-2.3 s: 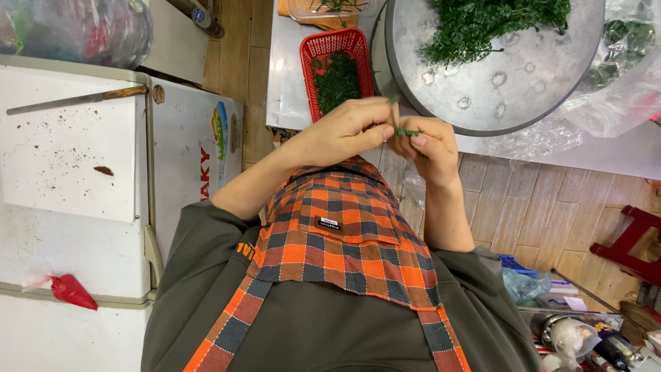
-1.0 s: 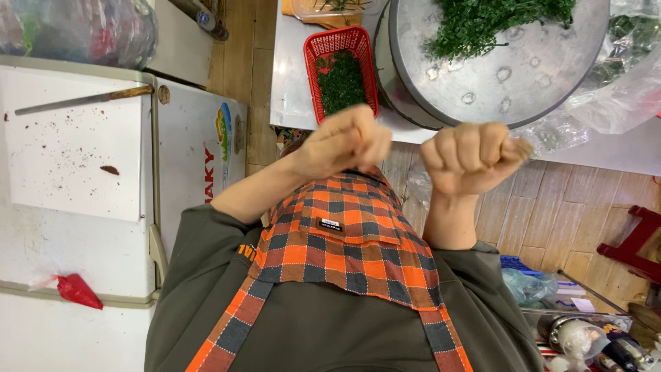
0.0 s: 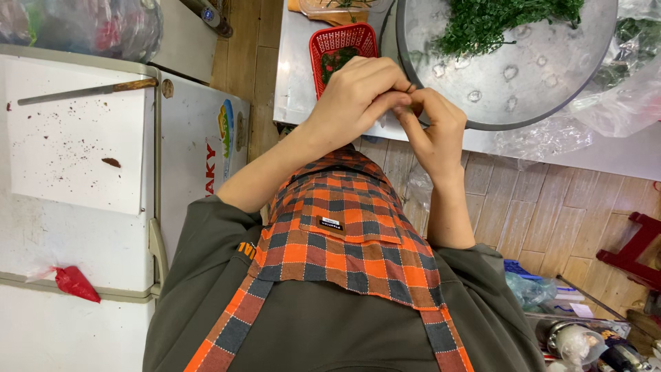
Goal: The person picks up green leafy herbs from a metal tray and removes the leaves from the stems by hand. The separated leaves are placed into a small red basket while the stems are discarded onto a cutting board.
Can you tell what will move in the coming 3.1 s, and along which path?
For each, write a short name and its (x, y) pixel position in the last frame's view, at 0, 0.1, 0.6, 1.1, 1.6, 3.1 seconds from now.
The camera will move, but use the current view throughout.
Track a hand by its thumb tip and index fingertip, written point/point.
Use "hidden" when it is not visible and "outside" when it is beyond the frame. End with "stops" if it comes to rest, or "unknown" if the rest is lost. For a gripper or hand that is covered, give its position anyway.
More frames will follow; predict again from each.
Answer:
green herb sprig: (411, 107) (401, 103) (463, 138) (417, 135) (467, 95) (399, 140)
left hand: (405, 99)/(398, 91) (400, 101)/(391, 95) (389, 139)/(389, 143) (402, 137)/(401, 136) (372, 84)/(368, 77) (377, 160)/(366, 175)
right hand: (404, 105)/(408, 103) (406, 108)/(409, 107) (490, 133)/(473, 151) (425, 138)/(423, 149) (449, 132)/(426, 133) (419, 168)/(422, 172)

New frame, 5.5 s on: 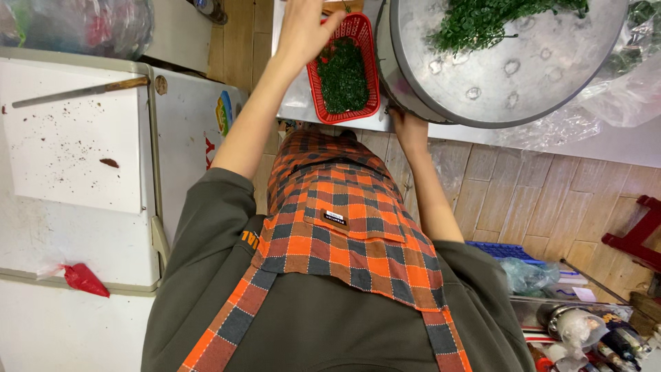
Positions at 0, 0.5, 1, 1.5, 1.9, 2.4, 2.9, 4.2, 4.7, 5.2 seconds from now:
green herb sprig: hidden hidden hidden hidden hidden hidden hidden hidden (520, 70) (488, 112)
right hand: (391, 112)/(396, 103) (392, 101)/(398, 96) (369, 118)/(371, 112) (344, 106)/(345, 97) (356, 74)/(357, 58) (352, 62)/(353, 51) (365, 130)/(370, 126) (528, 68)/(551, 51) (523, 93)/(549, 71) (492, 141)/(501, 139)

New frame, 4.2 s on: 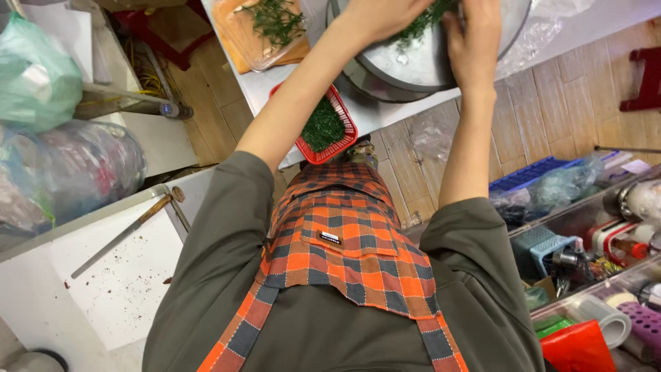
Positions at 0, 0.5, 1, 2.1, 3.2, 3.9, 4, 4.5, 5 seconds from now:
green herb sprig: hidden (445, 23) (439, 70) (362, 191) (336, 160) (399, 145) (412, 119) (358, 113) (337, 123)
right hand: (452, 16)/outside (459, 38)/(468, 10) (457, 90)/(464, 84) (389, 183)/(392, 201) (351, 148)/(353, 176) (399, 121)/(393, 151) (417, 106)/(407, 136) (356, 114)/(349, 112) (328, 130)/(328, 123)

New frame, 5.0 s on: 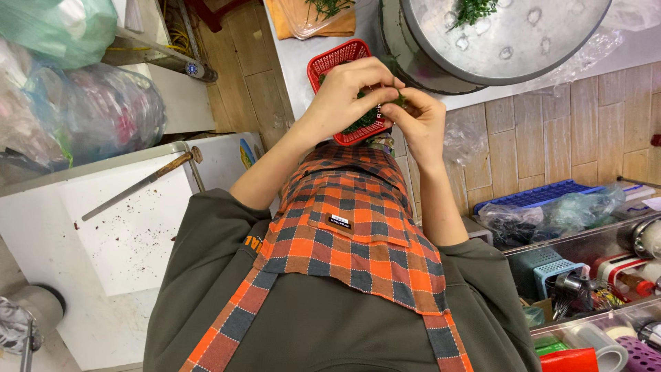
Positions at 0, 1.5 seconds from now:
green herb sprig: (399, 99) (372, 136)
left hand: (390, 90)/(391, 84) (352, 135)/(366, 123)
right hand: (385, 107)/(386, 100) (377, 127)/(369, 139)

